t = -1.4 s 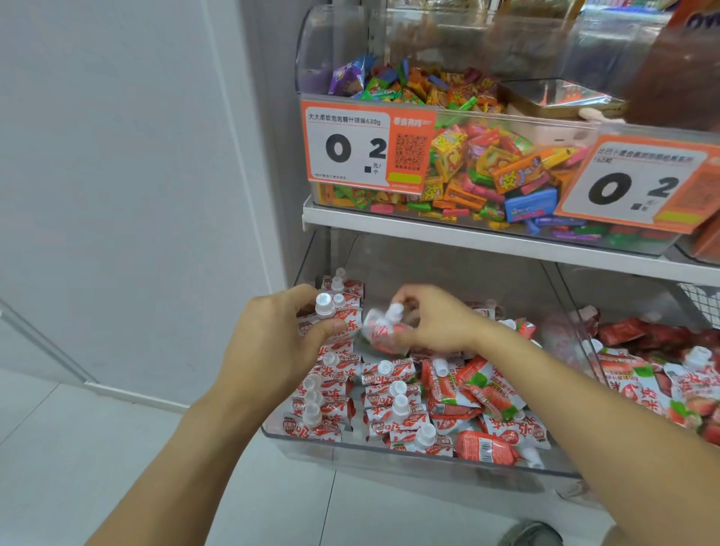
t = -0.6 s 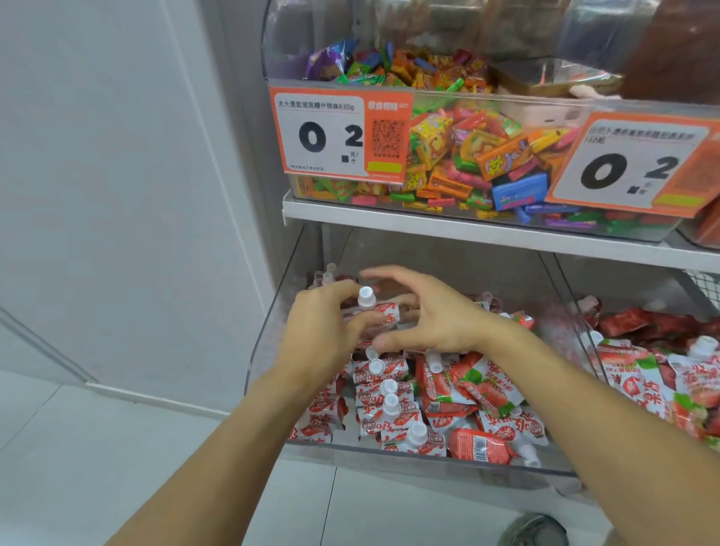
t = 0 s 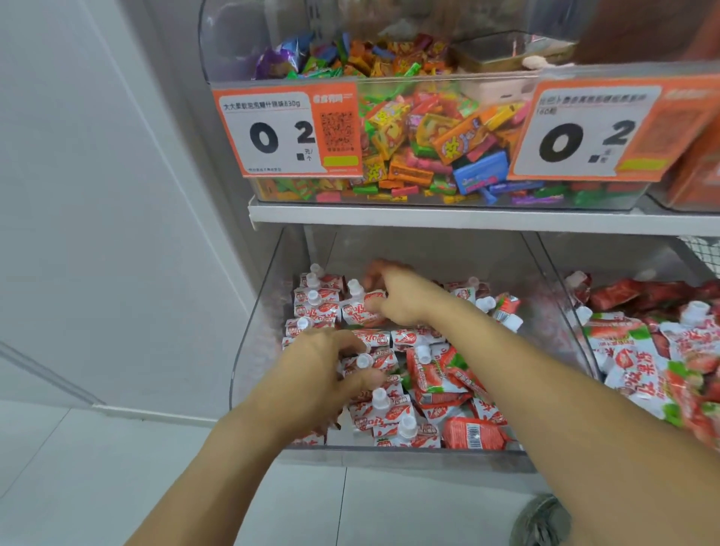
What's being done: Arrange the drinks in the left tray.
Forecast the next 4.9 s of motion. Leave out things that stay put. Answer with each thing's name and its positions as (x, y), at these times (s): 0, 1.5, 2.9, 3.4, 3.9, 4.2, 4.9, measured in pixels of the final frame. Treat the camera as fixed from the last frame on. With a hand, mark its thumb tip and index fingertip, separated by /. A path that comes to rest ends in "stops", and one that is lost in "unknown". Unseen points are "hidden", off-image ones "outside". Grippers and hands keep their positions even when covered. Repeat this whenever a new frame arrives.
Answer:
red and white jelly pouch: (362, 308) (373, 326) stops
red and white jelly pouch: (434, 376) (434, 372) (391, 314) (355, 325) (343, 333) (325, 322) (310, 315)
red and white jelly pouch: hidden hidden (439, 386) (439, 386) (438, 389) (453, 370) (359, 300)
left hand: (391, 371)/(374, 342) (399, 348)/(388, 301) (406, 320)/(385, 297) (369, 326)/(350, 299) (360, 336)/(339, 308) (338, 322)/(320, 287) (326, 317)/(310, 290)
right hand: (362, 302)/(363, 287) (424, 391)/(403, 338) (472, 407)/(444, 344) (485, 345)/(483, 312) (443, 411)/(434, 361) (439, 344)/(446, 335) (358, 303)/(362, 289)

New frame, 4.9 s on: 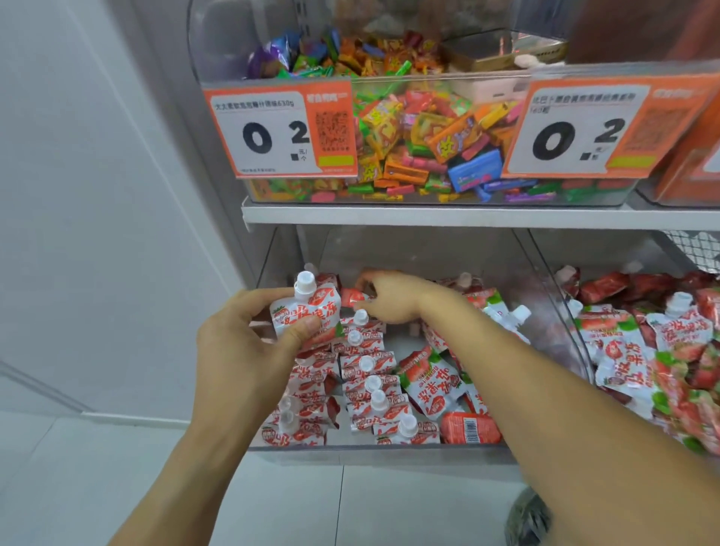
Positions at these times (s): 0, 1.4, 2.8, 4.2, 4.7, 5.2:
red and white jelly pouch: (307, 316) (353, 282) (367, 292) stops
red and white jelly pouch: (353, 299) hidden (369, 310) stops
red and white jelly pouch: hidden (437, 336) (429, 321) (367, 279) stops
left hand: (322, 318)/(306, 291) (371, 324)/(339, 266) (391, 375)/(352, 317) (388, 373)/(345, 352) (409, 386)/(374, 368) (424, 398)/(375, 378)
right hand: (353, 302)/(356, 288) (352, 305)/(339, 273) (431, 297)/(426, 293) (351, 276)/(364, 271) (424, 430)/(417, 388) (471, 440)/(433, 366)

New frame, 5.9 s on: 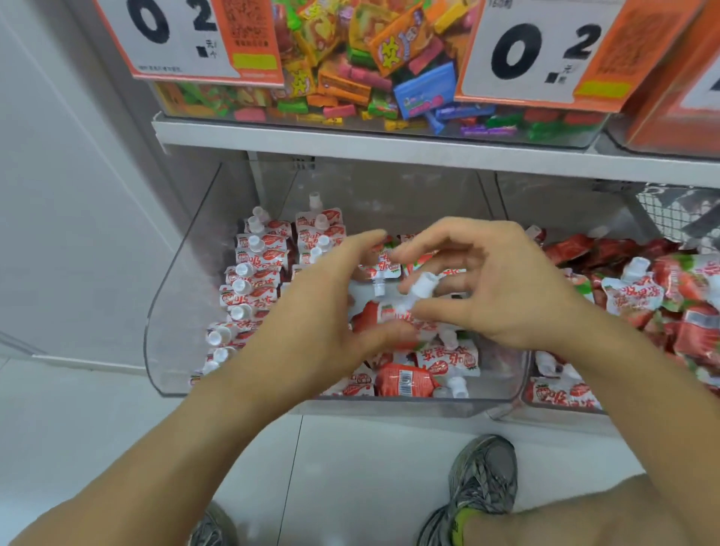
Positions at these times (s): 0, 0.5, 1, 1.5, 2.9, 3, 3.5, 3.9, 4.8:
red and white jelly pouch: (399, 319) (344, 286) (347, 287) (384, 341) (216, 226) (214, 230) (207, 237) (310, 268) (328, 270)
red and white jelly pouch: (405, 382) (404, 383) (418, 322) (433, 343) (257, 227) (257, 232) (250, 244) (348, 280) (365, 278)
red and white jelly pouch: (366, 342) (366, 342) (366, 342) (366, 342) (366, 342) (366, 342) (366, 342) (366, 342) (386, 371)
left hand: (422, 335)/(397, 243) (325, 261)/(317, 252) (330, 253)/(331, 253) (407, 296)/(414, 306) (264, 228)/(219, 199) (264, 233)/(219, 202) (257, 244)/(219, 209) (350, 283)/(324, 239) (373, 289)/(342, 240)
right hand: (415, 311)/(398, 264) (435, 380)/(442, 372) (426, 286)/(397, 273) (398, 292)/(409, 282) (325, 302)/(343, 286) (307, 300)/(327, 282) (316, 277)/(318, 240) (389, 389)/(371, 320) (381, 373)/(408, 370)

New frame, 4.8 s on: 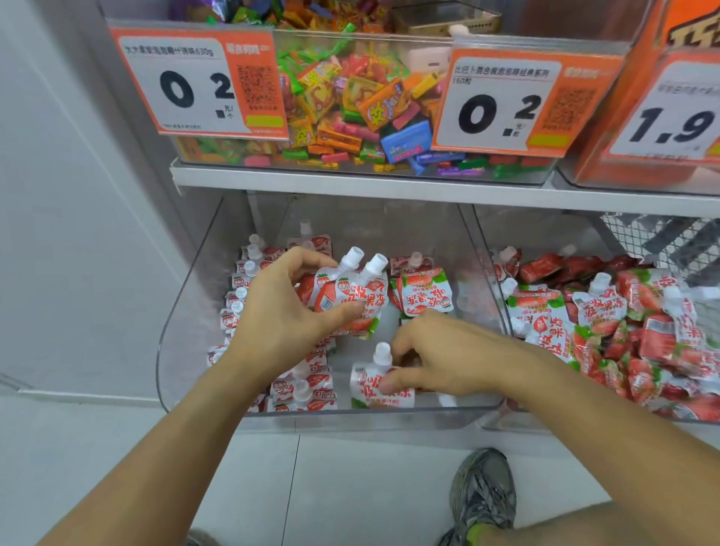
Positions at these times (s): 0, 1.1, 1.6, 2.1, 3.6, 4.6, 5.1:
red and white jelly pouch: (326, 293) (369, 355) (370, 356) (369, 358) (375, 358) (378, 351) (378, 349)
red and white jelly pouch: (360, 299) (385, 377) (376, 375) (376, 377) (372, 375) (375, 373) (378, 370)
red and white jelly pouch: (381, 385) (383, 401) stops
red and white jelly pouch: (434, 378) (434, 378) (421, 374) (421, 370) (382, 338) stops
red and white jelly pouch: (367, 281) (367, 281) (367, 281) (367, 281) (367, 281) (364, 283) (373, 314)
red and white jelly pouch: (425, 292) (425, 292) (425, 292) (425, 292) (368, 324) (376, 318) (376, 318)
left hand: (367, 308)/(338, 265) (388, 368)/(383, 343) (370, 369)/(384, 342) (372, 375)/(383, 345) (381, 381)/(366, 346) (391, 365)/(381, 311) (391, 365)/(375, 309)
right hand: (377, 387)/(402, 383) (443, 371)/(429, 336) (439, 371)/(426, 364) (440, 405)/(421, 340) (371, 329)/(355, 311) (373, 312)/(360, 267) (385, 314)/(371, 313)

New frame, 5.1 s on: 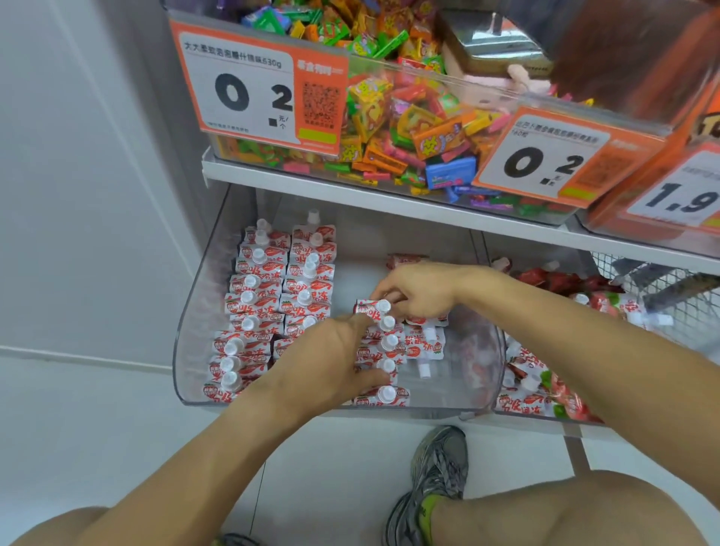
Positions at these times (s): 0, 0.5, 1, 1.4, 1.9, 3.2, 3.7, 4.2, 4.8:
red and white jelly pouch: (375, 311) (391, 316) (388, 320) (389, 311) hidden (382, 293) hidden hidden hidden
red and white jelly pouch: (425, 320) (422, 306) (400, 295) (365, 287) (382, 286) (375, 285) (375, 285) (375, 285) (381, 289)
red and white jelly pouch: (405, 261) (405, 261) (405, 261) (405, 264) (404, 269) hidden (377, 275) stops
red and white jelly pouch: hidden hidden hidden hidden (419, 297) (410, 300) (419, 259) (395, 257) (390, 255)
left hand: (395, 368)/(383, 311) (398, 375)/(395, 293) (398, 372)/(393, 295) (400, 373)/(394, 295) (398, 377)/(377, 272) (395, 379)/(384, 285) (394, 376)/(384, 298) (397, 349)/(381, 274) (395, 297)/(376, 258)
right hand: (386, 312)/(372, 308) (432, 348)/(411, 289) (415, 280)/(421, 283) (364, 278)/(367, 278) (406, 278)/(384, 264) (425, 333)/(395, 284) (431, 246)/(419, 237) (394, 243)/(391, 238) (381, 263)/(373, 250)

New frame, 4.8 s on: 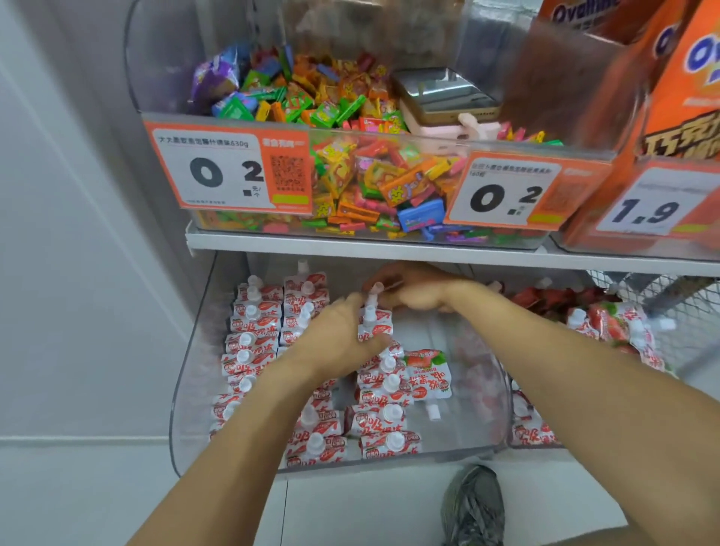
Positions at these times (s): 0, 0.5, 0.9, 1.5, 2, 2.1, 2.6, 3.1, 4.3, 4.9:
red and white jelly pouch: (384, 394) (384, 394) (384, 394) (384, 394) hidden hidden hidden (387, 390) hidden (436, 393)
red and white jelly pouch: (378, 420) (378, 420) (378, 420) (378, 420) (378, 420) (378, 420) (382, 422) (387, 423) hidden (443, 419)
red and white jelly pouch: (381, 374) (381, 374) hidden hidden hidden hidden hidden hidden hidden (434, 381)
red and white jelly pouch: (426, 376) (426, 376) (426, 376) (441, 387) (407, 355) (406, 350) (387, 270) (356, 291) (382, 295) (382, 295)
left hand: (391, 336)/(368, 299) (397, 341)/(366, 293) (396, 340)/(364, 297) (388, 339)/(363, 297) (443, 384)/(418, 328) (443, 377)/(414, 320) (426, 424)/(406, 381) (414, 409)/(393, 379) (449, 446)/(427, 412) (434, 378)/(402, 371)
right hand: (374, 303)/(365, 290) (421, 330)/(410, 304) (439, 417)/(415, 347) (440, 407)/(429, 359) (446, 376)/(416, 335) (425, 384)/(414, 336) (398, 273)/(387, 257) (372, 282)/(370, 290) (449, 425)/(430, 400) (501, 380)/(502, 342)

